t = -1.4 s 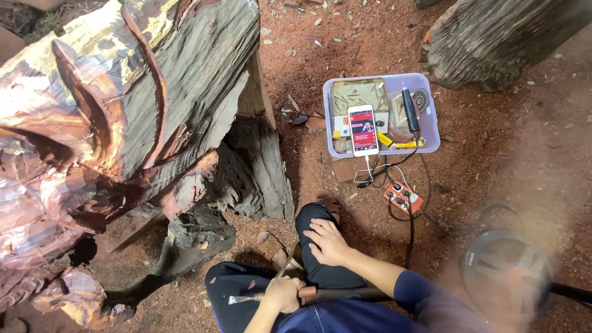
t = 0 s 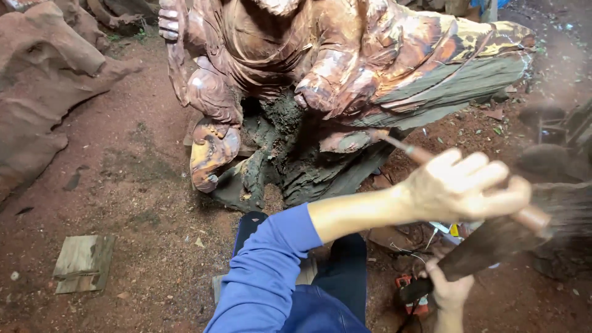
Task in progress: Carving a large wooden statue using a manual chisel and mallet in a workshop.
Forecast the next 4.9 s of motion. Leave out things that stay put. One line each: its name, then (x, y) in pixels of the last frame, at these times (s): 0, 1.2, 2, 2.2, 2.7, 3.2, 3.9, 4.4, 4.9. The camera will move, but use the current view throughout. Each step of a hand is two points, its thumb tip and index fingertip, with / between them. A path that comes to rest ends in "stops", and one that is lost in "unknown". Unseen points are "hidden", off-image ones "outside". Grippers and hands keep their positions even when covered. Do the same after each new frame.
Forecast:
wood-handled chisel: (458, 178) (447, 135) (428, 146) (426, 138) (423, 136) (404, 144) (382, 156) (384, 152) (374, 208)
wooden mallet: (481, 250) (529, 205) (507, 218) (505, 206) (488, 190) (453, 195) (403, 216) (406, 216) (382, 248)
left hand: (519, 190)/(506, 187) (515, 147)/(492, 134) (486, 152)/(465, 159) (483, 138)/(468, 148) (482, 145)/(466, 145) (451, 155)/(442, 157) (409, 171)/(404, 172) (411, 164)/(407, 165) (409, 218)/(400, 224)
right hand: (429, 263)/(435, 258) (496, 196)/(508, 190) (459, 208)/(469, 204) (462, 205)/(474, 201) (439, 206)/(447, 200) (410, 210)/(415, 201) (370, 221)/(374, 218) (372, 219)/(375, 218) (367, 245)/(374, 243)

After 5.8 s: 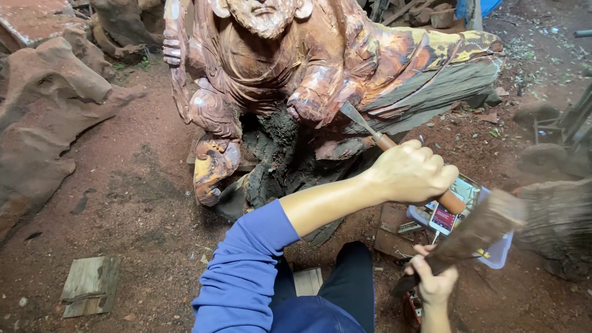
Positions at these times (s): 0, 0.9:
wooden mallet: (462, 240) (489, 269)
right hand: (416, 259)/(422, 252) (430, 240)/(437, 240)

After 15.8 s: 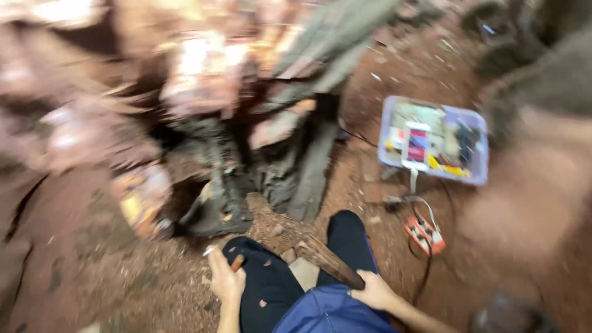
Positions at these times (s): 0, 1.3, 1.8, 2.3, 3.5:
wood-handled chisel: (235, 266) hidden hidden (241, 250) hidden
wooden mallet: (301, 240) (471, 163) (480, 128) (490, 124) (335, 231)
white cigarette: (208, 251) hidden hidden (217, 235) (294, 324)
right hand: (348, 293)/(354, 284) (454, 199)/(471, 193) (471, 145)/(480, 148) (474, 143)/(483, 143) (345, 255)/(354, 241)

